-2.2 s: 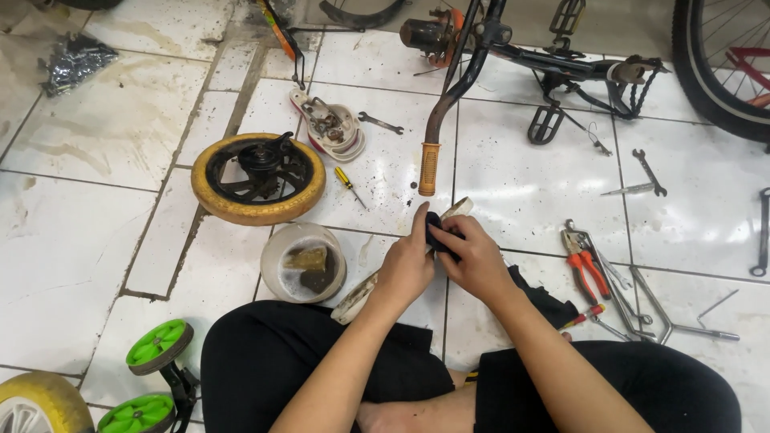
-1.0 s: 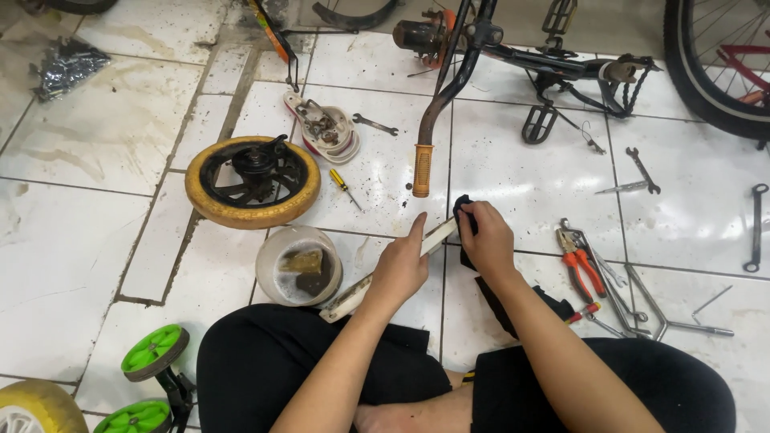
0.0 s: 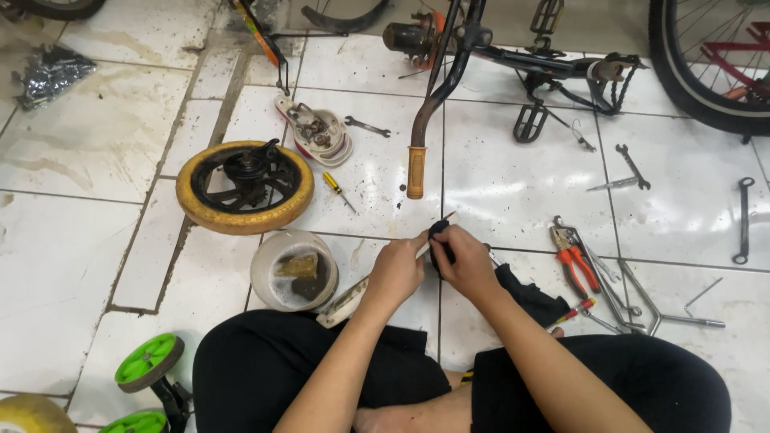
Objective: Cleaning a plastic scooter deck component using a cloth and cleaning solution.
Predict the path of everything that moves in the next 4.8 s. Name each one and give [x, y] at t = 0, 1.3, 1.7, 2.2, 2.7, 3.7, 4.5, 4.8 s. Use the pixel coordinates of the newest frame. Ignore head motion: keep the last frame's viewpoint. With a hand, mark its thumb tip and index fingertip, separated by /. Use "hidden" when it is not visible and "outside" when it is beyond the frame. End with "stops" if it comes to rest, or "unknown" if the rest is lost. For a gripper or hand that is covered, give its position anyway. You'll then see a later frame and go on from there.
white plastic deck cover with blue cartoon sticker: [387, 271] [408, 268] [420, 312] [411, 322] [411, 336] [426, 339] [411, 346] [411, 344]
crumpled dark navy cloth: [440, 243] [475, 222] stops
flat black scrubbing cloth: [527, 296] [502, 219] [423, 257] [410, 257] [443, 253] [497, 212] [419, 234] [414, 228]
left hand: [417, 255]/[424, 231] [376, 248]/[364, 237] [394, 278]/[389, 245] [403, 279]/[393, 244] [415, 285]/[413, 256] [423, 293]/[425, 267] [395, 264]/[416, 262] [370, 252]/[413, 252]
right hand: [436, 236]/[441, 234] [541, 190]/[537, 180] [413, 292]/[397, 260] [412, 275]/[403, 233] [431, 249]/[432, 217] [506, 196]/[478, 210] [421, 254]/[416, 243] [425, 255]/[415, 237]

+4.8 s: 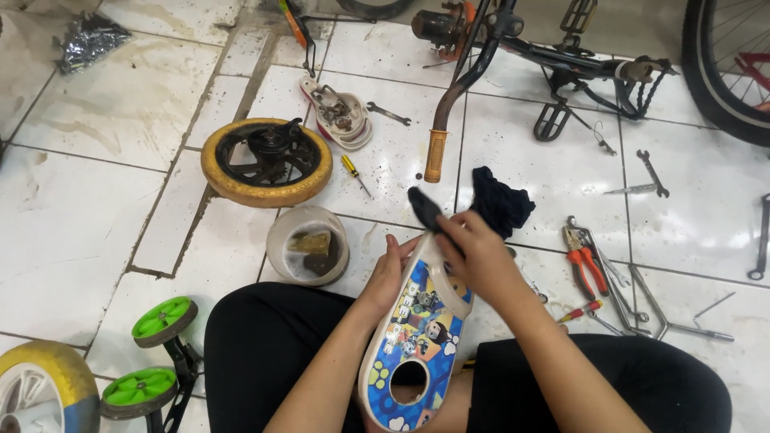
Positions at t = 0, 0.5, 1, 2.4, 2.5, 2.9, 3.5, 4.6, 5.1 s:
white plastic deck cover with blue cartoon sticker: [416, 330] [420, 303] [415, 281] [440, 297] [439, 298] [439, 299] [443, 299] [452, 286] [470, 287]
flat black scrubbing cloth: [431, 216] [410, 258] [401, 260] [409, 215] [405, 226] [410, 235] [414, 225] [417, 255] [462, 214]
left hand: [385, 236]/[426, 241] [389, 226]/[410, 235] [371, 218]/[386, 238] [438, 278]/[420, 231] [438, 278]/[421, 230] [436, 274]/[418, 230] [435, 277]/[420, 233] [454, 291]/[451, 253] [469, 295]/[475, 261]
right hand: [439, 244]/[431, 226] [413, 277]/[416, 269] [403, 287]/[401, 274] [428, 245]/[408, 218] [427, 250]/[407, 225] [429, 262]/[409, 227] [433, 262]/[413, 218] [446, 254]/[425, 251] [486, 215]/[458, 209]

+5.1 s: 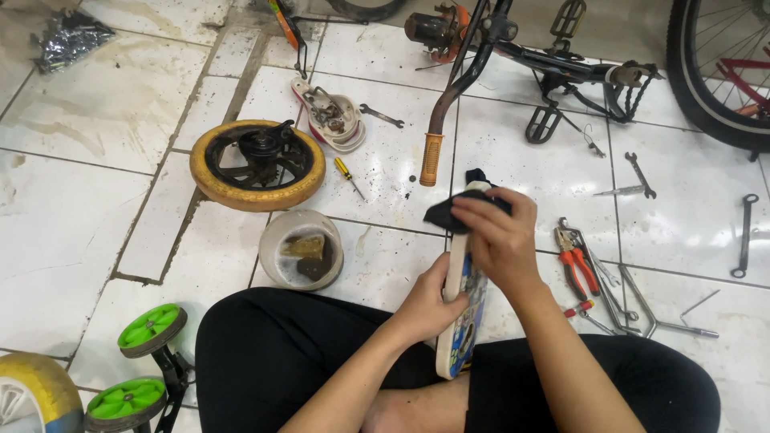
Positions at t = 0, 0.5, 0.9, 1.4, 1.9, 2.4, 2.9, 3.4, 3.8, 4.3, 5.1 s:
white plastic deck cover with blue cartoon sticker: [462, 286] [467, 284] [458, 277] [415, 246] [390, 233] [409, 237] [401, 232] [397, 236] [399, 234] stops
flat black scrubbing cloth: [454, 213] [461, 204] [492, 236] [453, 227] [424, 244] [377, 241] [380, 232] [374, 237] [379, 235] [379, 236] [396, 240]
left hand: [462, 294]/[467, 260] [466, 299]/[471, 267] [450, 291]/[454, 260] [416, 270]/[406, 242] [399, 251]/[380, 230] [357, 226]/[378, 217] [353, 239]/[373, 226] [352, 239]/[370, 224] [350, 235]/[370, 222] stops
right hand: [477, 214]/[449, 208] [496, 204]/[469, 191] [499, 229]/[484, 212] [466, 247]/[456, 224] [428, 262]/[421, 235] [392, 287]/[372, 253] [388, 296]/[372, 256] [381, 312]/[367, 264] [385, 312]/[375, 260] [388, 300]/[377, 251] [399, 295]/[387, 258]

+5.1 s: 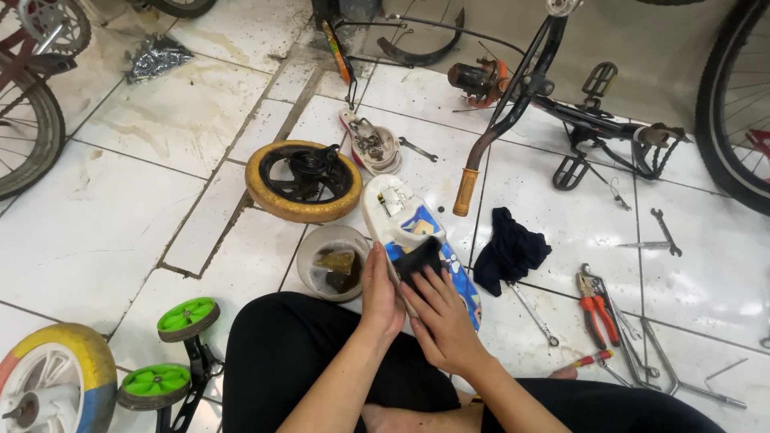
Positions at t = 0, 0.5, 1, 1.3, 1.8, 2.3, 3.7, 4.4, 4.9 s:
white plastic deck cover with blue cartoon sticker: [421, 253] [386, 239] [393, 239] [388, 240] [392, 248] [369, 238] [403, 254] [380, 242] [356, 238]
flat black scrubbing cloth: [420, 262] [485, 272] [492, 272] [527, 257] [485, 226] [480, 264] [486, 258] [468, 255] [459, 280]
left hand: [376, 250]/[394, 241] [340, 237]/[353, 225] [389, 252]/[385, 237] [417, 263]/[397, 239] [429, 275]/[411, 248] [404, 261]/[383, 239] [438, 281]/[423, 260] [419, 268]/[398, 249] [400, 257]/[380, 243]
right hand: [418, 315]/[410, 278] [501, 268]/[498, 248] [479, 258]/[481, 249] [546, 247]/[550, 235] [462, 274]/[464, 233] [500, 269]/[497, 238] [483, 256]/[486, 230] [472, 265]/[467, 237] [457, 280]/[450, 256]

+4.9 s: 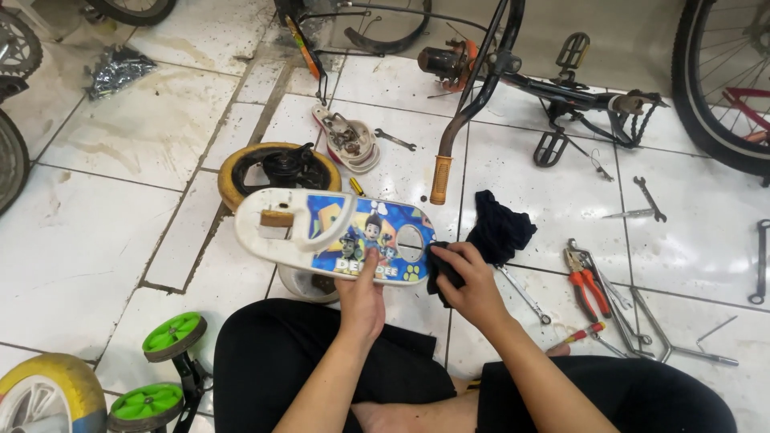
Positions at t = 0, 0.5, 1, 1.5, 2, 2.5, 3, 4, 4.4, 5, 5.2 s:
white plastic deck cover with blue cartoon sticker: [336, 237] [336, 246] [346, 247] [377, 247] [410, 258] [438, 296] [442, 310] [448, 307] stops
flat black scrubbing cloth: [443, 269] [410, 294] [413, 290] [448, 254] [450, 247] [437, 246] [449, 240] [449, 239] [490, 226] [497, 226] [479, 231]
left hand: [382, 252]/[361, 240] [381, 258]/[354, 245] [388, 260]/[362, 246] [418, 269]/[399, 250] [439, 289]/[431, 270] [441, 315]/[427, 267] [438, 316]/[425, 265] [442, 317]/[432, 257] [448, 317]/[437, 256] [451, 319]/[439, 257] [448, 324]/[433, 257]
right hand: [441, 270]/[431, 247] [403, 300]/[397, 276] [409, 296]/[404, 275] [443, 255]/[444, 234] [441, 248]/[451, 225] [439, 256]/[434, 237] [444, 250]/[437, 235] [446, 249]/[445, 230] [486, 232]/[495, 213] [486, 231]/[496, 212] [475, 238]/[477, 223]

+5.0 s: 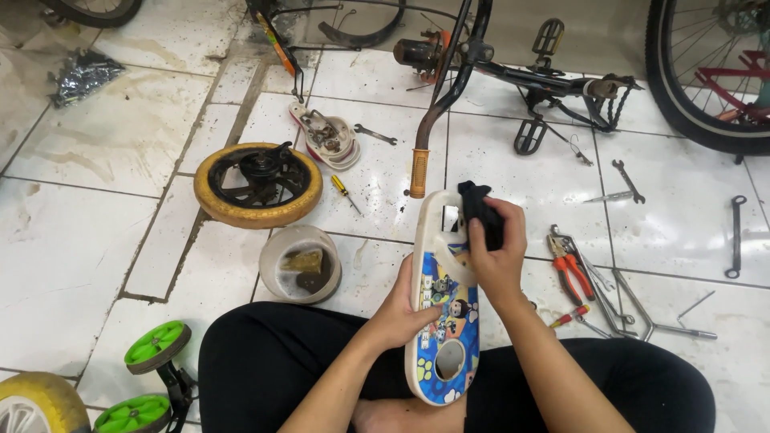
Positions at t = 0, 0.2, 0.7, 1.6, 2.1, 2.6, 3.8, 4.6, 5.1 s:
white plastic deck cover with blue cartoon sticker: [445, 298] [440, 300] [438, 288] [428, 301] [424, 289] [417, 272] [405, 251] [433, 291] [435, 294]
flat black scrubbing cloth: [481, 214] [465, 219] [485, 285] [479, 247] [414, 259] [410, 291] [399, 290] [425, 246] [432, 275]
left hand: [439, 309]/[425, 248] [437, 314]/[420, 248] [423, 307]/[403, 242] [422, 253]/[414, 252] [402, 252]/[407, 239] [383, 230]/[382, 233] [371, 221]/[376, 229] [440, 280]/[403, 239] [440, 280]/[408, 238]
right hand: [471, 220]/[481, 200] [461, 227]/[462, 212] [469, 218]/[457, 214] [491, 221]/[498, 214] [413, 272]/[407, 248] [414, 299]/[406, 284] [396, 301]/[393, 285] [423, 256]/[415, 238] [433, 278]/[422, 266]

